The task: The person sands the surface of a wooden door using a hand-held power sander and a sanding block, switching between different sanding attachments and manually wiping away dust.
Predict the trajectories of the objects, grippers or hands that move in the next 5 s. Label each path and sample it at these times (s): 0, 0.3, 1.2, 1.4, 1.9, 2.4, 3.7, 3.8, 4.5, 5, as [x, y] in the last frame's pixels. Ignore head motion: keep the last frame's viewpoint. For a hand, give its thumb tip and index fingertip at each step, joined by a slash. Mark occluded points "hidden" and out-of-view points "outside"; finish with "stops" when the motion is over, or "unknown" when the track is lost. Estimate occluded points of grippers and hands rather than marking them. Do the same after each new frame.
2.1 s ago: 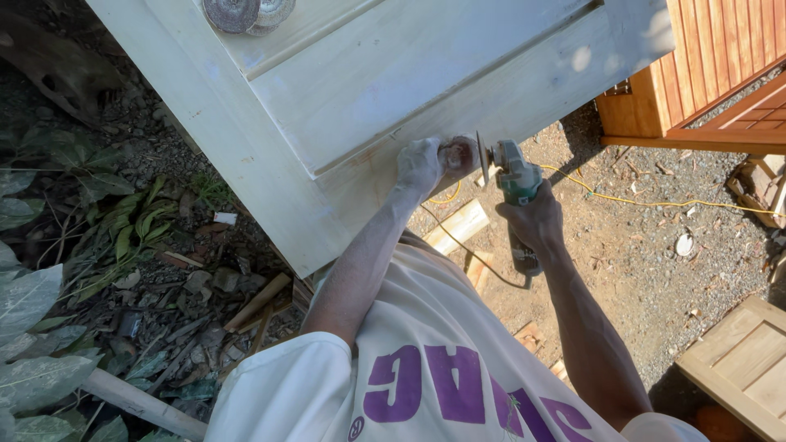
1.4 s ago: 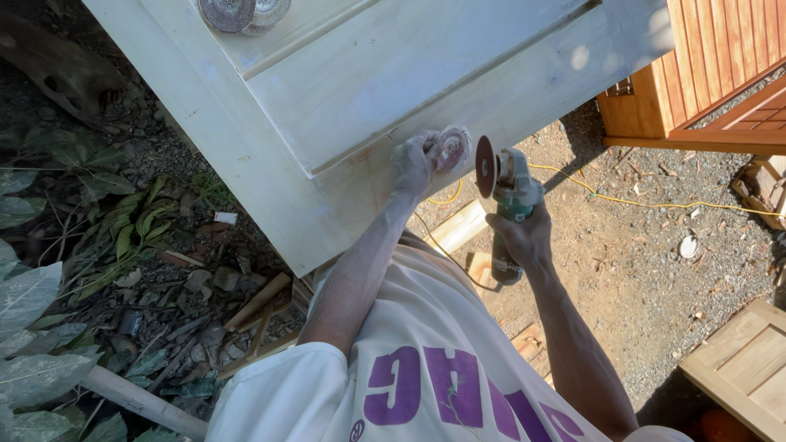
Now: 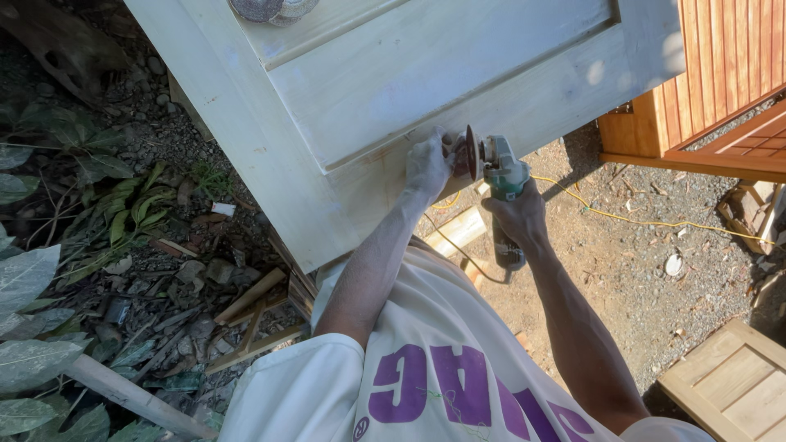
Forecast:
green angle grinder with sanding pad: [505, 190] [509, 191] [505, 199] [527, 215] [502, 206] [495, 198] [509, 203] [510, 202] [490, 194] [496, 192]
left hand: [456, 152]/[449, 142] [457, 151]/[447, 145] [458, 157]/[453, 140] [453, 157]/[456, 141] [445, 165]/[439, 149] [444, 166]/[434, 151] [441, 165]/[440, 143] [438, 166]/[436, 138] [438, 161]/[444, 143] [443, 162]/[443, 146]
right hand: [484, 203]/[506, 186] [488, 206]/[511, 186] [485, 214]/[512, 198] [503, 224]/[527, 202] [480, 219]/[505, 201] [474, 210]/[498, 194] [485, 214]/[508, 191] [486, 216]/[509, 194] [471, 208]/[493, 189] [473, 207]/[495, 189]

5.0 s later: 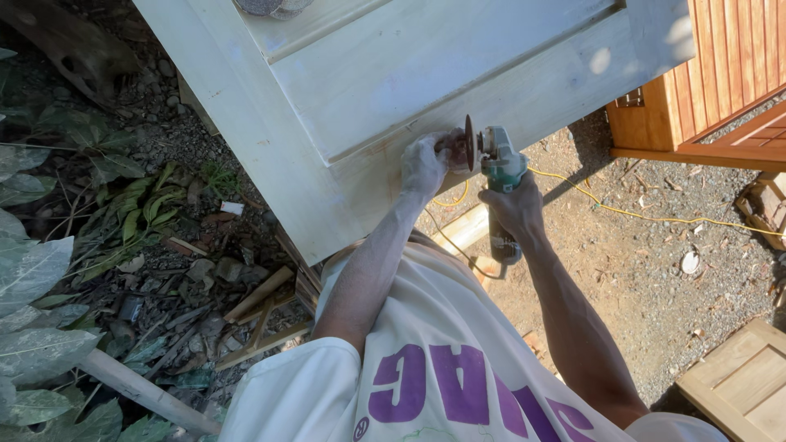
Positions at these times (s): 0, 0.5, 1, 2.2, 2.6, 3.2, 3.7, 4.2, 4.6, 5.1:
green angle grinder with sanding pad: [502, 182] [498, 185] [527, 188] [502, 192] [507, 185] [503, 185] [504, 191] [526, 210] [548, 224] [509, 200]
left hand: [448, 152]/[449, 136] [449, 151]/[450, 135] [441, 148]/[434, 129] [450, 148]/[449, 136] [448, 148]/[446, 137] [449, 148]/[447, 135] [448, 146]/[447, 136] [445, 145]/[442, 136] [443, 143]/[437, 140] [441, 146]/[437, 143]
right hand: [479, 197]/[501, 179] [479, 201]/[504, 182] [506, 203]/[517, 189] [493, 211]/[518, 190] [493, 204]/[521, 186] [490, 204]/[518, 188] [489, 211]/[519, 195] [521, 227]/[510, 204] [551, 243]/[518, 217] [493, 215]/[511, 186]

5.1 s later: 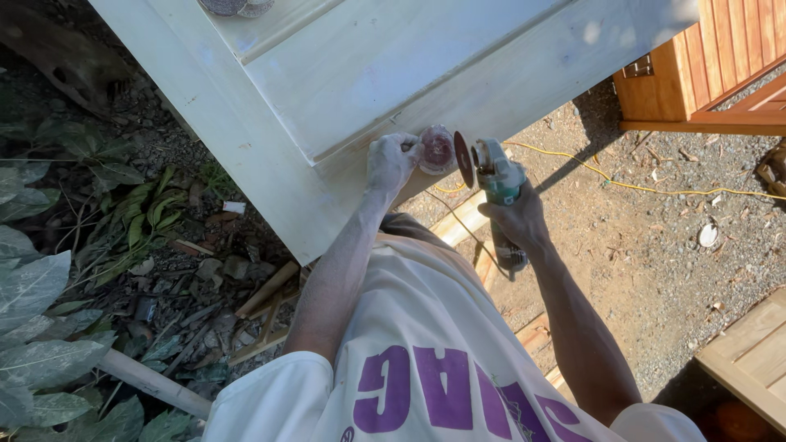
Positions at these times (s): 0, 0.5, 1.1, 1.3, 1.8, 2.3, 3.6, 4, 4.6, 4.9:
green angle grinder with sanding pad: [500, 192] [496, 197] [490, 189] [485, 186] [490, 187] [496, 184] [528, 165] [549, 188] [542, 193] [545, 182]
worn reddish sanding disc: [435, 150] [438, 150] [438, 147] [436, 145] [437, 145] [441, 150] [284, 46] outside outside outside
worn dark gray sanding disc: [222, 5] [222, 5] [222, 5] [222, 5] [222, 5] [222, 5] [222, 5] [222, 5] outside hidden
worn pale gray sanding disc: [257, 6] [257, 6] [257, 6] [257, 6] [257, 6] [257, 6] [257, 6] [257, 6] outside [253, 2]
left hand: [424, 142]/[420, 139] [424, 145]/[420, 144] [425, 144]/[421, 145] [425, 145]/[423, 146] [424, 146]/[421, 147] [425, 151]/[421, 149] [255, 40]/[256, 42] outside outside outside
right hand: [484, 208]/[502, 177] [477, 213]/[494, 184] [479, 211]/[506, 191] [480, 212]/[505, 190] [481, 212]/[507, 191] [477, 208]/[506, 187] [506, 180]/[526, 161] [522, 190]/[544, 178] [520, 198]/[541, 187] [524, 190]/[547, 178]

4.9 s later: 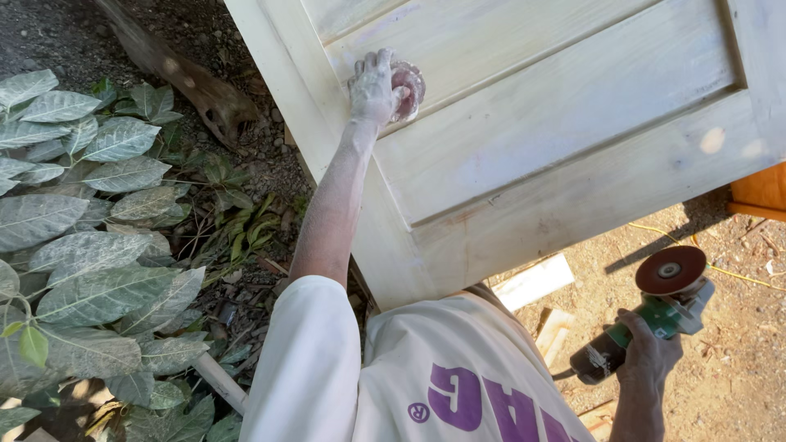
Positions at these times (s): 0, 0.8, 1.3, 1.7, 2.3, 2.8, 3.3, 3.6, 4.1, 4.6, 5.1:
green angle grinder with sanding pad: [651, 317] [666, 303] [618, 325] [548, 303] [604, 346] [725, 348] outside outside [701, 405] [627, 431] outside
worn reddish sanding disc: [404, 90] [407, 122] [441, 160] [362, 409] [386, 413] [383, 401] outside stops
worn pale gray sanding disc: [409, 110] [411, 91] hidden hidden hidden hidden hidden hidden hidden hidden hidden
left hand: [409, 99]/[394, 57] [408, 124]/[388, 98] [427, 146]/[426, 148] [357, 417]/[353, 408] [381, 424]/[373, 424] [374, 405]/[367, 414] [391, 430]/outside outside/[514, 433] outside/[658, 412] outside/[619, 415] outside
right hand: [626, 320]/[652, 311] [639, 310]/[652, 295] [596, 334]/[608, 310] [540, 319]/[542, 296] [583, 341]/[593, 326] [697, 334]/[690, 336] outside outside [672, 426]/[729, 390] outside/[663, 425] outside

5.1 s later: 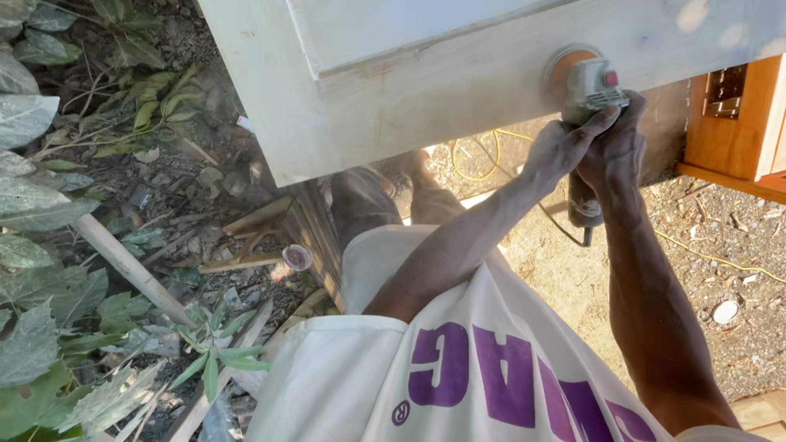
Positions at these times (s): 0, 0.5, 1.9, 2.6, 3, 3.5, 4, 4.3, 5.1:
green angle grinder with sanding pad: [589, 113] [375, 146] [613, 117] [742, 102] [617, 91] [756, 77] [613, 94] [415, 126] [398, 121]
left hand: [606, 116]/[581, 139] [390, 160]/[398, 145] [630, 135]/[597, 172] [411, 101]/[384, 53] [353, 98]/[297, 68] [502, 147]/[485, 96] [577, 117]/[574, 123] [423, 144]/[431, 142] [407, 142]/[414, 135]
right hand: [563, 120]/[613, 103] [376, 167]/[397, 123] [593, 136]/[647, 117] [708, 108]/[779, 93] [608, 116]/[652, 94] [728, 91]/outside [585, 109]/[638, 82] [413, 153]/[441, 116] [387, 150]/[422, 116]

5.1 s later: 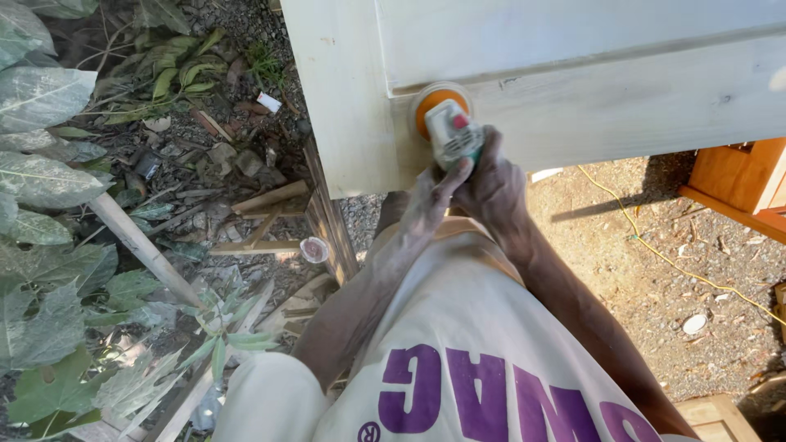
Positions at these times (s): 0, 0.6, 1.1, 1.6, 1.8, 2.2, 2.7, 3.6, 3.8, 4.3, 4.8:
green angle grinder with sanding pad: [454, 138] [492, 128] [577, 125] [707, 124] [747, 120] [719, 125] [413, 139] [456, 163] [475, 167] [729, 120] [701, 111]
left hand: [465, 164]/[464, 149] [506, 149]/[502, 144] [596, 150]/[572, 146] [552, 174]/[551, 129] [453, 157]/[434, 110] [373, 141]/[335, 115] [424, 172]/[435, 162] [378, 154]/[360, 118] [408, 166]/[381, 122] [524, 160]/[520, 109] [591, 179]/[576, 158]
right hand: [441, 169]/[482, 136] [478, 155]/[525, 123] [557, 149]/[611, 131] [676, 137]/[738, 124] [720, 129]/[780, 121] [695, 140]/[760, 118] [421, 171]/[447, 121] [454, 200]/[491, 156] [473, 196]/[509, 157] [694, 137]/[762, 121] [672, 126]/[728, 100]

